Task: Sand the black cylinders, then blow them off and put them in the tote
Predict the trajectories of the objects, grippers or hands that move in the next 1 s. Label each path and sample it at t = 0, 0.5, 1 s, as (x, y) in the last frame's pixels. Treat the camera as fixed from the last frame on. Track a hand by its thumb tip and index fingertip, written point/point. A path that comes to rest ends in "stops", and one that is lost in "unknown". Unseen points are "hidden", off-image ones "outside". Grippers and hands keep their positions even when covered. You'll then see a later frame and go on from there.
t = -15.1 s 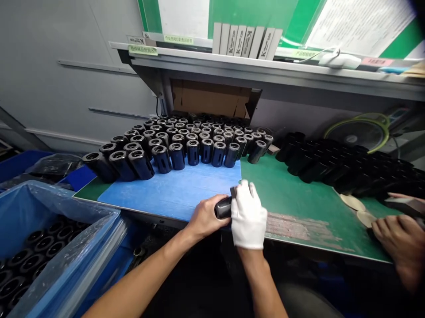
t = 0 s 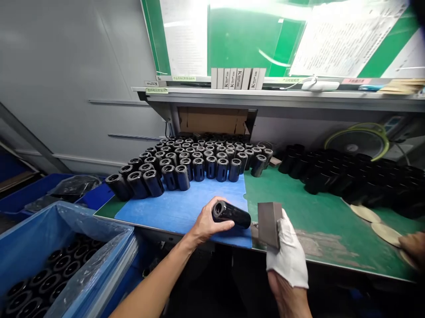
glossy black cylinder: (232, 214) (223, 212) (221, 213)
brown-gray sanding block: (270, 225) (251, 218) (231, 221)
right hand: (284, 220)/(283, 209) (250, 222)/(259, 204) (230, 229)/(237, 207)

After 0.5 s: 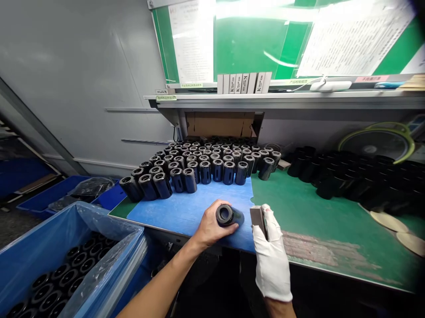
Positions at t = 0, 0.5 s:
brown-gray sanding block: (258, 222) (238, 224)
right hand: (257, 226)/(266, 208) (237, 233)/(243, 211)

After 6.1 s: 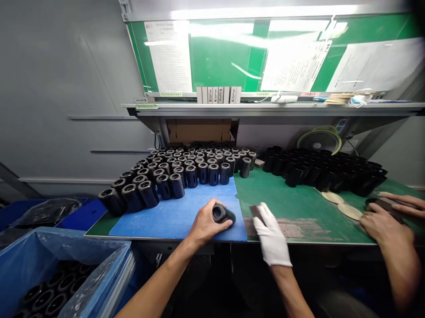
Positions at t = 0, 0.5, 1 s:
glossy black cylinder: (224, 215) (233, 214) (218, 214)
brown-gray sanding block: (256, 215) (225, 221) (221, 198)
right hand: (254, 215)/(254, 203) (225, 227)/(222, 210) (222, 207)/(221, 194)

